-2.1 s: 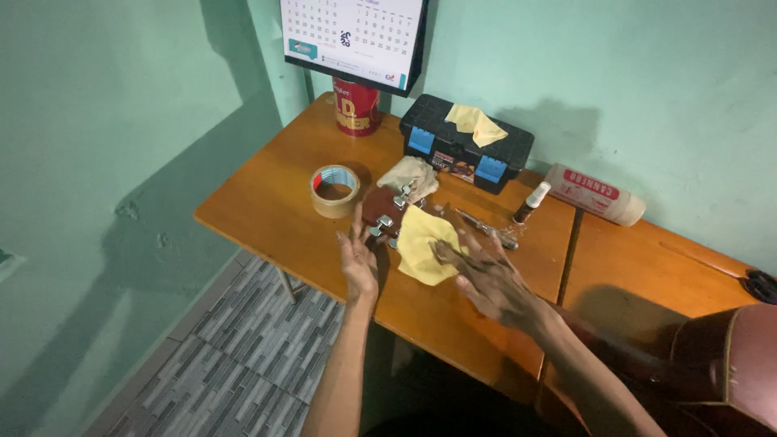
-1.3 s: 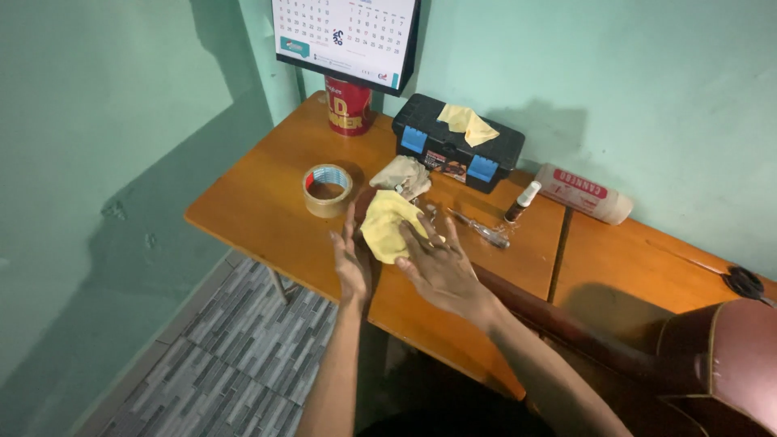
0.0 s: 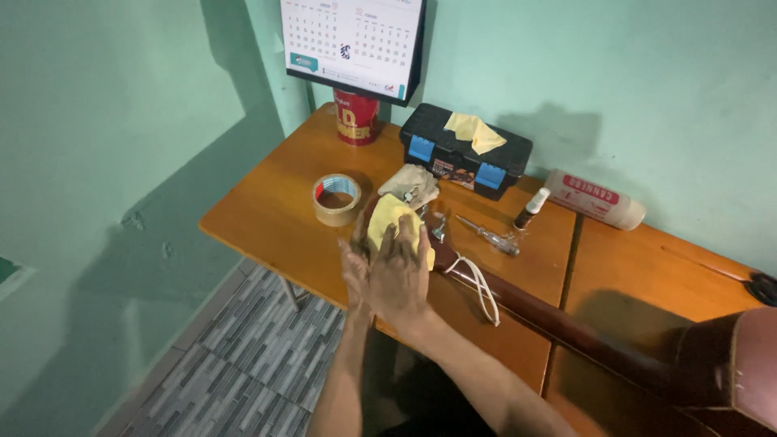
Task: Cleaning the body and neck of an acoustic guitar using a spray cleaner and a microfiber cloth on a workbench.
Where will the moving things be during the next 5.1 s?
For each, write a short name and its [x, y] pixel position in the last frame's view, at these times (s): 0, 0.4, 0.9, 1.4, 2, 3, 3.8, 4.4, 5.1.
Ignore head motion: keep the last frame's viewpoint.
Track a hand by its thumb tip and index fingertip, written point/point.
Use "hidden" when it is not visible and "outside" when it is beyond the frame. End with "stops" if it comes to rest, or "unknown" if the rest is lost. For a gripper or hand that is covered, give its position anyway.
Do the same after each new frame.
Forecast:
yellow microfiber cloth: [396, 226] [368, 203] [428, 248] [420, 213] [455, 233] [374, 209] [353, 200] [418, 242] [360, 208]
right hand: [352, 252]/[391, 228] [354, 210]/[355, 198] [413, 277]/[427, 251] [386, 235]/[426, 211] [452, 233]/[450, 212] [386, 234]/[383, 212] [364, 210]/[361, 196] [429, 254]/[426, 250] [380, 226]/[372, 210]

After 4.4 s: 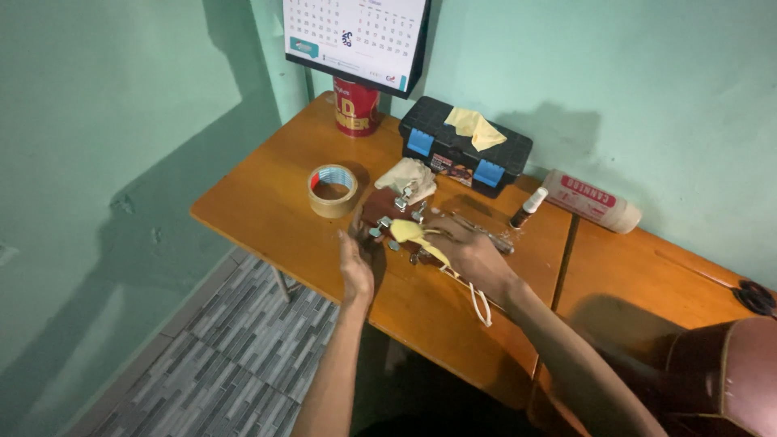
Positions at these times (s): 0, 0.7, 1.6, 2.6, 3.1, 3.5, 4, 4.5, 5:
yellow microfiber cloth: [415, 237] [358, 199] [403, 224] [388, 218] [389, 218] [385, 224] [393, 218] stops
left hand: [339, 232]/[350, 213] [337, 222]/[345, 200] [331, 227]/[353, 206] [332, 221]/[341, 211] [337, 231]/[342, 221] [338, 219]/[357, 192] [343, 224]/[370, 198] [340, 222]/[368, 195] [341, 231]/[356, 215]
right hand: [426, 249]/[423, 244] [377, 218]/[369, 202] [421, 239]/[414, 229] [402, 227]/[388, 233] [407, 228]/[391, 235] [404, 238]/[389, 233] [410, 241]/[400, 226] [408, 249]/[390, 233] [413, 245]/[397, 230]

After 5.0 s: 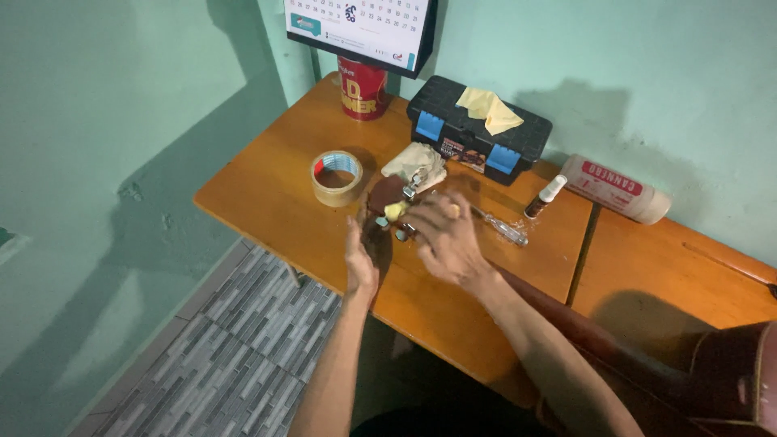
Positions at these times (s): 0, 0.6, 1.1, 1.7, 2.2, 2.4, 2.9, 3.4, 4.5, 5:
yellow microfiber cloth: [396, 211] [387, 214] [393, 211] [396, 206] [399, 204] [399, 204] [409, 213] [410, 230] [453, 233] [456, 224]
left hand: [345, 224]/[361, 206] [351, 206]/[378, 178] [342, 218]/[367, 188] [346, 207]/[379, 179] [343, 216]/[374, 189] [348, 214]/[379, 187] [342, 217]/[368, 192] stops
right hand: [419, 239]/[403, 222] [406, 244]/[391, 231] [422, 234]/[403, 221] [414, 237]/[396, 221] [422, 233]/[405, 219] [420, 232]/[403, 219] [439, 239]/[415, 221] [430, 263]/[408, 249] [430, 273]/[442, 226] [399, 244]/[429, 205]

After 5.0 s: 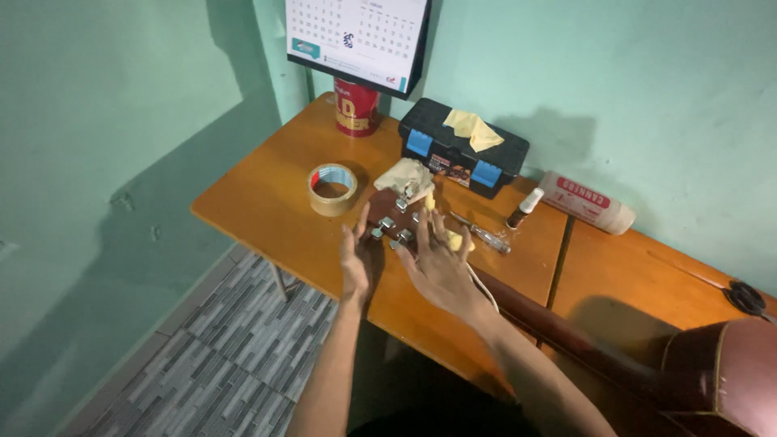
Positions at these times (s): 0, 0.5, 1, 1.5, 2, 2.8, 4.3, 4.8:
yellow microfiber cloth: [447, 231] [359, 190] [366, 187] [397, 229] [376, 204] [412, 236] [390, 202] [444, 253]
left hand: [340, 225]/[369, 199] [339, 229]/[363, 205] [341, 228]/[367, 205] [335, 230]/[364, 207] [337, 227]/[361, 204] [336, 233]/[358, 214] [325, 234]/[363, 213] [323, 236]/[361, 219]
right hand: [395, 248]/[421, 213] [374, 217]/[362, 198] [372, 227]/[364, 199] [426, 254]/[398, 230] [386, 249]/[375, 212] [422, 265]/[408, 245] [343, 216]/[367, 191] [422, 295]/[425, 247]

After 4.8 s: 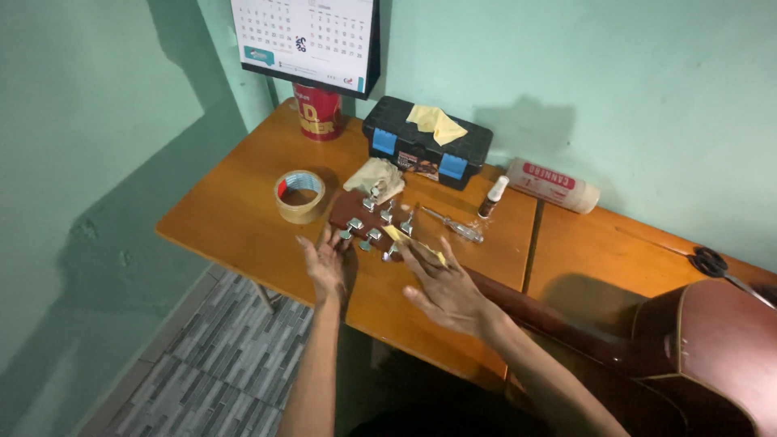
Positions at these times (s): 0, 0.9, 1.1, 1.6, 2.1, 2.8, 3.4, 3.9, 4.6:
yellow microfiber cloth: [415, 246] [382, 230] [420, 248] [389, 243] [412, 243] [389, 227] [413, 227] [452, 281] [477, 282]
right hand: [397, 290]/[396, 242] [378, 262]/[373, 227] [432, 241]/[405, 219] [396, 227]/[363, 221] [440, 260]/[421, 220] [398, 271]/[385, 234] [386, 263]/[408, 234] [457, 269]/[451, 248] [480, 293]/[478, 268]

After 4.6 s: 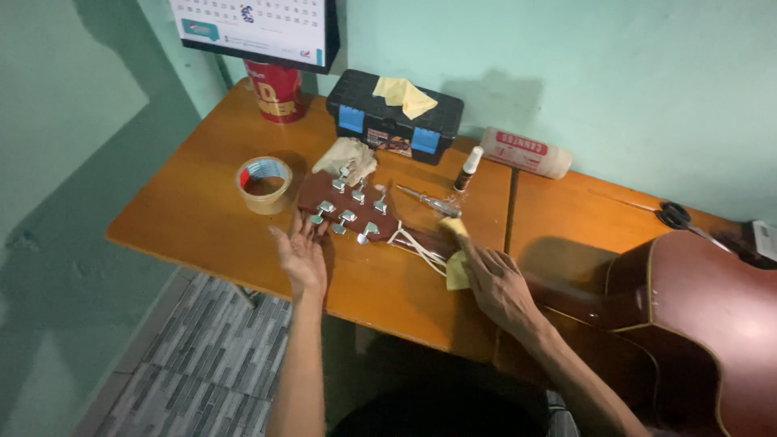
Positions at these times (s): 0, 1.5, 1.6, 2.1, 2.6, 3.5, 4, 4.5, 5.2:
yellow microfiber cloth: [459, 257] [391, 233] [398, 236] [545, 306] [440, 281] [488, 301] [453, 272] [514, 257] [516, 254]
right hand: [463, 268]/[459, 243] [387, 245]/[397, 220] [381, 249]/[394, 219] [540, 299]/[541, 262] [436, 264]/[433, 246] [493, 290]/[482, 274] [445, 279]/[443, 255] [501, 303]/[504, 277] [494, 298]/[509, 254]

